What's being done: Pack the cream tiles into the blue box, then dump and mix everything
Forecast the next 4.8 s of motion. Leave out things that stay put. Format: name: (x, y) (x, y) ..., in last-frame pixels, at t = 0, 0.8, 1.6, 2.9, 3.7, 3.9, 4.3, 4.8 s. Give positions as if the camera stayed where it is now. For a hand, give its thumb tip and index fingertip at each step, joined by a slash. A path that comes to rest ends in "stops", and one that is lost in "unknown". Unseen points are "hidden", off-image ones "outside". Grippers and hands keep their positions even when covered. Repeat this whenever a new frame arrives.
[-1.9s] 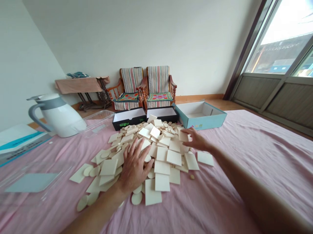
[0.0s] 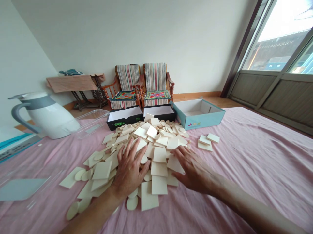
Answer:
cream square tile: (175, 163) (204, 134) hidden hidden hidden hidden hidden hidden
cream square tile: (173, 144) (173, 144) (197, 131) hidden hidden hidden hidden hidden
cream square tile: hidden (181, 148) (181, 148) (205, 132) (209, 131) hidden hidden hidden
cream square tile: hidden (180, 165) (180, 165) (180, 165) (193, 144) (210, 134) (212, 133) hidden
cream square tile: hidden hidden hidden (174, 142) (174, 142) (174, 142) (174, 142) (200, 129)
right hand: (175, 172)/(171, 158) (199, 136)/(197, 129) (202, 129)/(197, 129) (206, 130)/(205, 128) (193, 150)/(193, 140) (205, 137)/(208, 127) (183, 144)/(181, 137) (205, 131)/(201, 126)

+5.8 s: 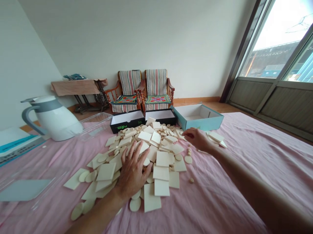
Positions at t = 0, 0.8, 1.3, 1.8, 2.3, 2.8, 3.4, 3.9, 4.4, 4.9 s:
cream square tile: (180, 133) (198, 130) hidden hidden hidden hidden hidden hidden hidden hidden
cream square tile: hidden (179, 134) (179, 134) (179, 134) (179, 134) (178, 133) (207, 131) (216, 133) stops
right hand: (187, 135)/(183, 135) (196, 134)/(193, 122) (212, 134)/(215, 132) (234, 145)/(236, 145) (205, 145)/(204, 144) (179, 139)/(178, 135) (205, 134)/(205, 132) (197, 149)/(196, 148) (196, 141)/(192, 139) (182, 139)/(181, 136)

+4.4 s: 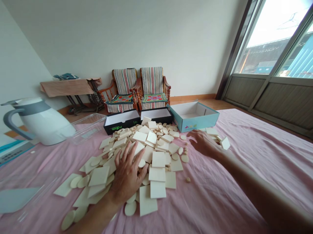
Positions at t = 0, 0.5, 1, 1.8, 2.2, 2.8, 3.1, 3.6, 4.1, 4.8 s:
cream square tile: (167, 138) (167, 138) (210, 133) (212, 133) hidden hidden hidden hidden hidden hidden
cream square tile: hidden hidden (174, 139) (183, 134) (223, 131) hidden hidden hidden hidden hidden
cream square tile: (173, 148) (173, 148) (173, 148) (173, 148) (173, 148) (173, 147) (189, 133) (211, 129) stops
cream square tile: hidden hidden hidden (164, 144) (164, 144) (164, 144) (164, 144) (164, 144) (169, 144) (221, 126)
right hand: (193, 139)/(188, 138) (178, 138)/(177, 135) (212, 136)/(215, 129) (180, 137)/(183, 129) (218, 128)/(226, 124) (173, 152)/(174, 146) (190, 137)/(192, 130) (179, 145)/(176, 136) (174, 151)/(169, 138) (217, 129)/(222, 124)

